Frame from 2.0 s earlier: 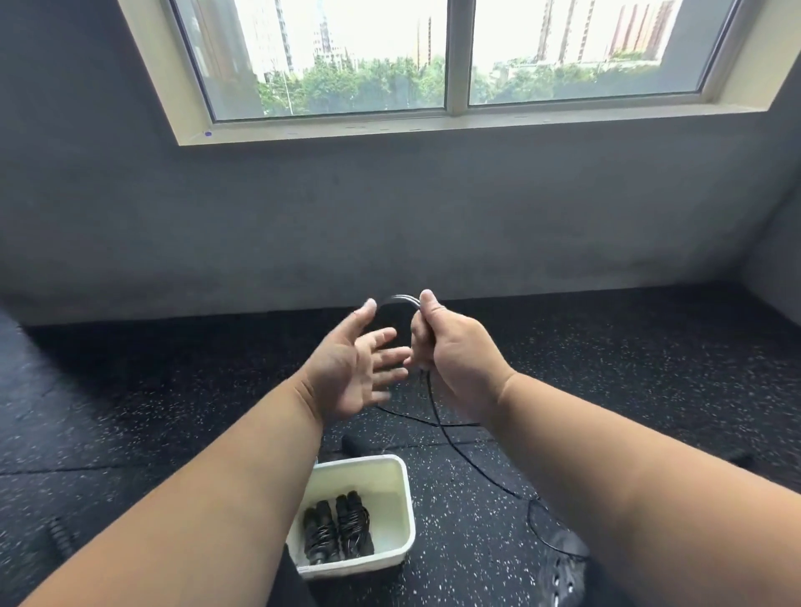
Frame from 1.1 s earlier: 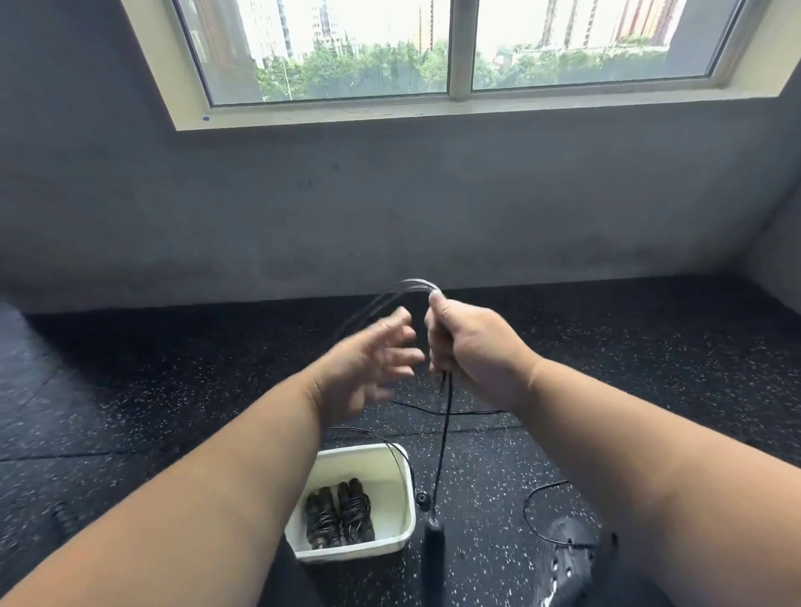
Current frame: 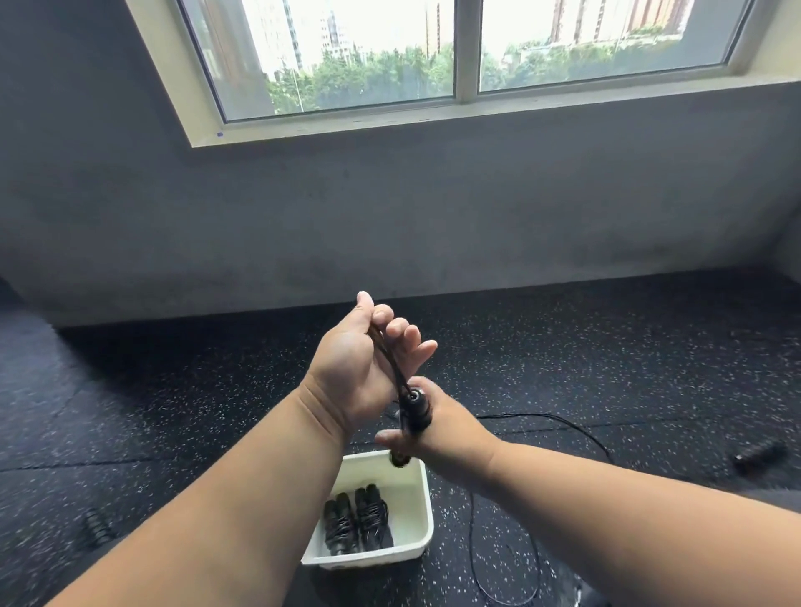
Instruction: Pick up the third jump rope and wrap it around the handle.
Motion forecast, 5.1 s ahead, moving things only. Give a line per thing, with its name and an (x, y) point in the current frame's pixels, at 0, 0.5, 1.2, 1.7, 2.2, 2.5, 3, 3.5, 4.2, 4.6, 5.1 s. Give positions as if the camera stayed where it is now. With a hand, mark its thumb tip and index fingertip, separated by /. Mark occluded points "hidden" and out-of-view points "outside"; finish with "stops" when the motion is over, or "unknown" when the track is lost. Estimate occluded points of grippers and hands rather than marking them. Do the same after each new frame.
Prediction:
black jump rope with foam handles: (412, 413) (450, 384) (430, 396) (431, 401) (445, 407) (470, 420) (421, 451) (416, 425) (366, 325) (328, 327) (406, 396)
left hand: (366, 292)/(382, 322) (454, 424)/(456, 422) (436, 354)/(443, 373) (430, 369)/(444, 371) (440, 366)/(455, 379) (454, 412)/(422, 446) (411, 484)/(426, 402) (390, 457)/(393, 425) (403, 348)/(390, 338) (340, 352)/(330, 335) (397, 426)/(389, 394)
right hand: (375, 437)/(388, 408) (428, 325)/(437, 349) (431, 344)/(417, 361) (432, 343)/(402, 370) (428, 369)/(403, 384) (443, 414)/(432, 408) (427, 474)/(414, 432) (444, 445)/(439, 415) (390, 427)/(358, 401) (391, 423)/(411, 434) (437, 380)/(458, 378)

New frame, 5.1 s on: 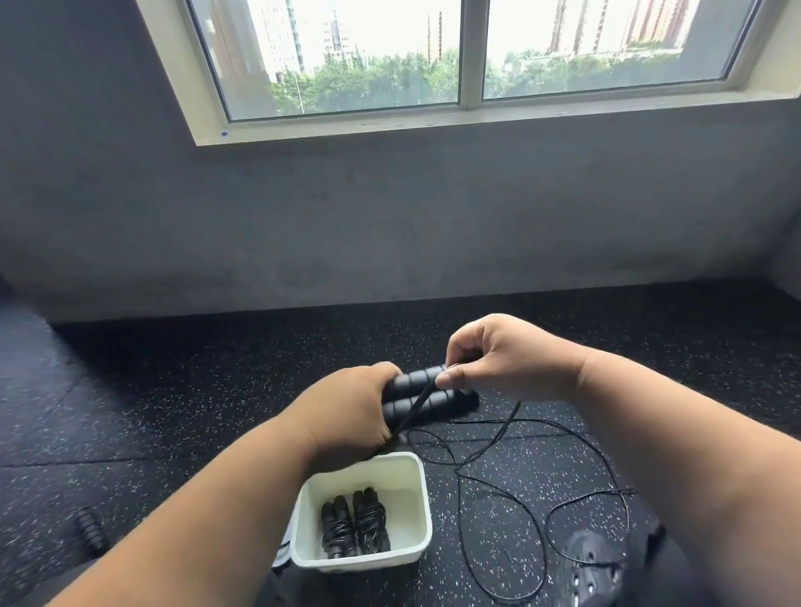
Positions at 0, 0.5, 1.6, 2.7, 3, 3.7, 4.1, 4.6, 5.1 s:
black jump rope with foam handles: (407, 398) (363, 381) (328, 347) (373, 401) (342, 365) (363, 362) (390, 385) (349, 354) (427, 442)
left hand: (396, 428)/(389, 396) (360, 417)/(350, 395) (344, 377)/(328, 362) (363, 435)/(362, 423) (344, 405)/(341, 381) (392, 418)/(393, 377) (376, 416)/(380, 385) (359, 383)/(349, 363) (392, 450)/(408, 425)
right hand: (438, 382)/(459, 381) (435, 391)/(462, 392) (458, 341)/(461, 362) (453, 329)/(470, 344) (478, 340)/(505, 355) (388, 449)/(407, 444) (408, 423)/(406, 423) (396, 410)/(420, 413) (425, 387)/(441, 387)

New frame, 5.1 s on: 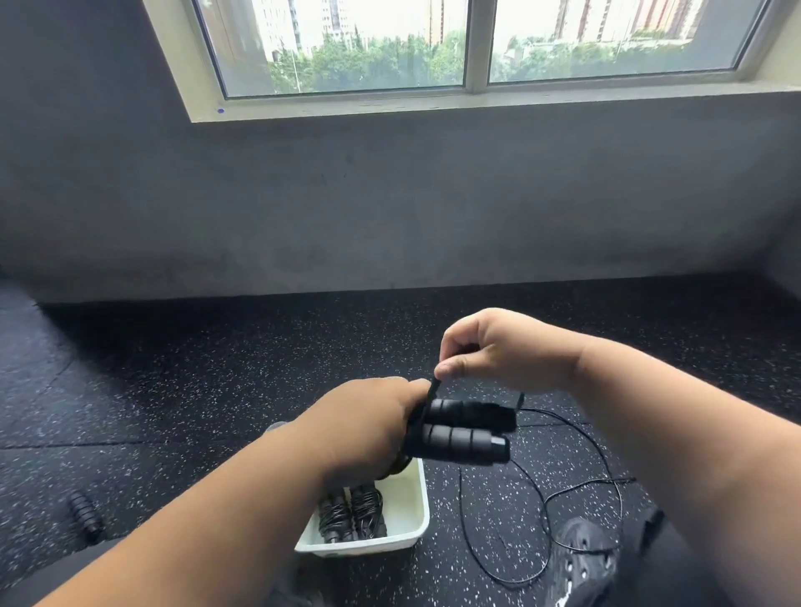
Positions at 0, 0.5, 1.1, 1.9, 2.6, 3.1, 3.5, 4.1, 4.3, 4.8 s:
black jump rope with foam handles: (436, 429) (353, 352) (447, 432) (392, 430) (416, 425) (384, 389) (401, 416) (402, 469) (404, 482) (431, 477)
left hand: (400, 436)/(417, 412) (349, 377)/(345, 343) (418, 456)/(448, 412) (366, 441)/(386, 413) (385, 447)/(424, 408) (390, 449)/(392, 412) (391, 477)/(404, 436) (369, 524)/(404, 513) (369, 515)/(379, 530) (394, 509)/(426, 483)
right hand: (435, 374)/(451, 374) (389, 414)/(404, 422) (431, 389)/(459, 391) (418, 429)/(432, 427) (409, 406)/(432, 398) (408, 456)/(433, 445) (440, 393)/(416, 379) (411, 382)/(451, 370) (389, 412)/(418, 421) (416, 406)/(450, 387)

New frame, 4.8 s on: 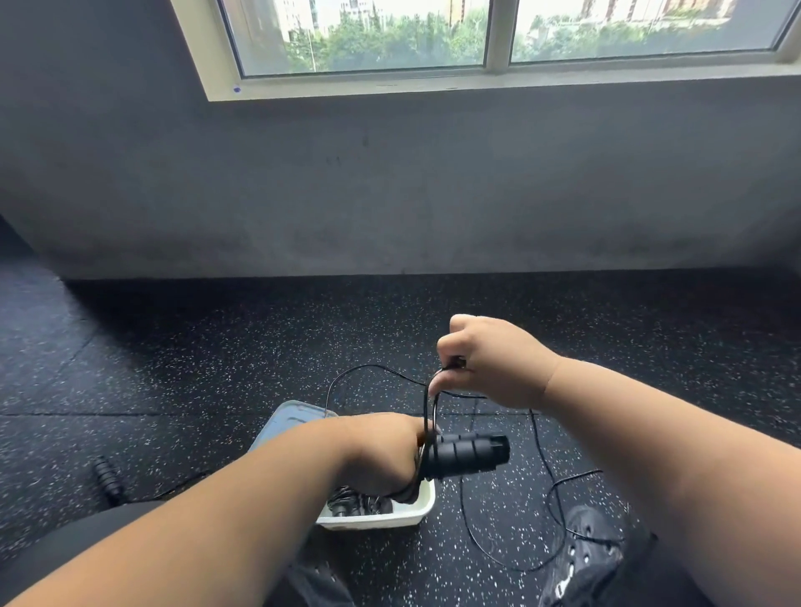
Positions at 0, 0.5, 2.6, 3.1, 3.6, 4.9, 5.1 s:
black jump rope with foam handles: (441, 457) (438, 451) (457, 479) (446, 471) (411, 381) (442, 434) (437, 415)
left hand: (403, 485)/(436, 462) (417, 498)/(441, 457) unknown
right hand: (427, 387)/(462, 370) (430, 388)/(462, 374) (448, 452)/(433, 436) (428, 447)/(436, 431) (419, 375)/(429, 387) (437, 403)/(454, 395) (441, 378)/(455, 379)

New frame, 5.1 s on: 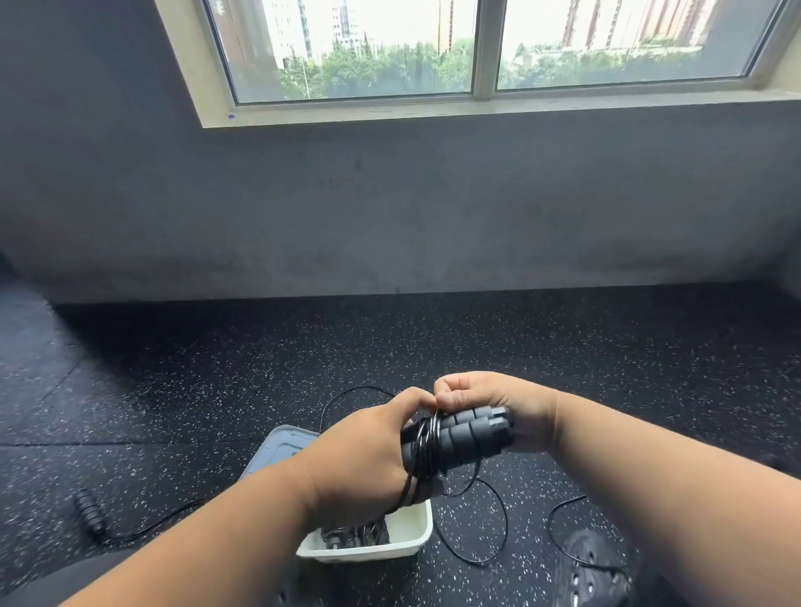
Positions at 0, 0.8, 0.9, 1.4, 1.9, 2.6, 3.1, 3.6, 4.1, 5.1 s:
black jump rope with foam handles: (432, 444) (382, 383) (370, 381) (427, 455) (426, 429) (416, 420) (411, 459) (436, 451) (416, 412) (396, 445)
left hand: (444, 480)/(446, 406) (415, 409)/(394, 351) (392, 406)/(374, 360) (416, 468)/(429, 420) (440, 462)/(444, 397) (441, 446)/(434, 383) (404, 472)/(428, 420) (450, 485)/(456, 408) (439, 442)/(429, 370) (409, 489)/(406, 442)
right hand: (435, 407)/(449, 406) (411, 400)/(417, 433) (400, 431)/(418, 446) (419, 430)/(441, 424) (432, 374)/(441, 395) (425, 393)/(440, 429) (430, 459)/(441, 443) (444, 406)/(465, 407) (431, 394)/(451, 421) (428, 486)/(455, 471)

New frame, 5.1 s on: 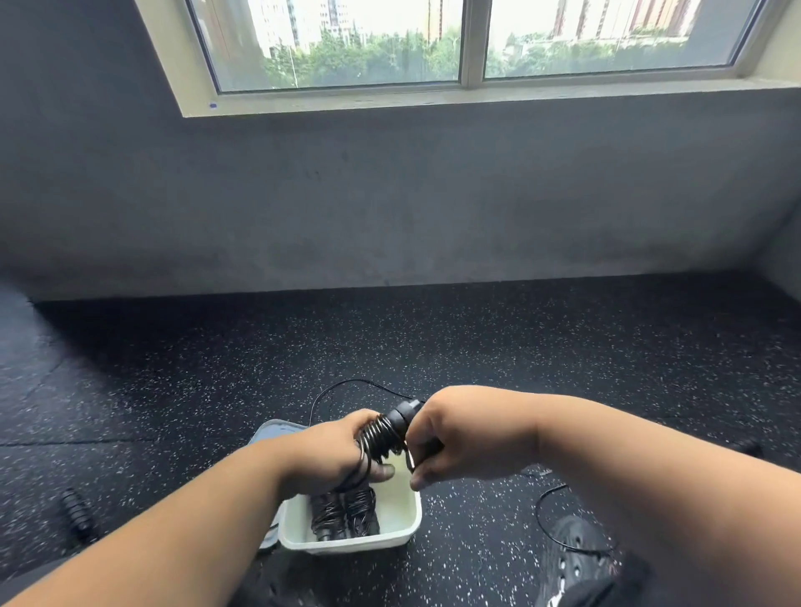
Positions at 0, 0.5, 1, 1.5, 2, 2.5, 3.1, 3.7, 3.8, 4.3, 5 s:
black jump rope with foam handles: (379, 437) (413, 464) (414, 442) (362, 389) (411, 468) (420, 442) (412, 429) (379, 392) (379, 394) (380, 399) (361, 407)
left hand: (393, 481)/(390, 433) (405, 499)/(430, 432) (428, 479)/(428, 376) (384, 416)/(372, 357) (402, 491)/(436, 430) (433, 485)/(445, 412) (428, 466)/(435, 436) (400, 403)/(399, 403) (406, 401)/(401, 402) (401, 411)/(397, 415) (387, 405)/(383, 409)
right hand: (410, 477)/(437, 461) (421, 436)/(435, 431) (416, 386)/(415, 406) (408, 415)/(416, 435) (426, 467)/(438, 442) (432, 403)/(442, 397) (424, 392)/(427, 391) (416, 400)/(407, 409) (416, 399)/(407, 411) (453, 363)/(441, 367) (474, 294)/(456, 331)

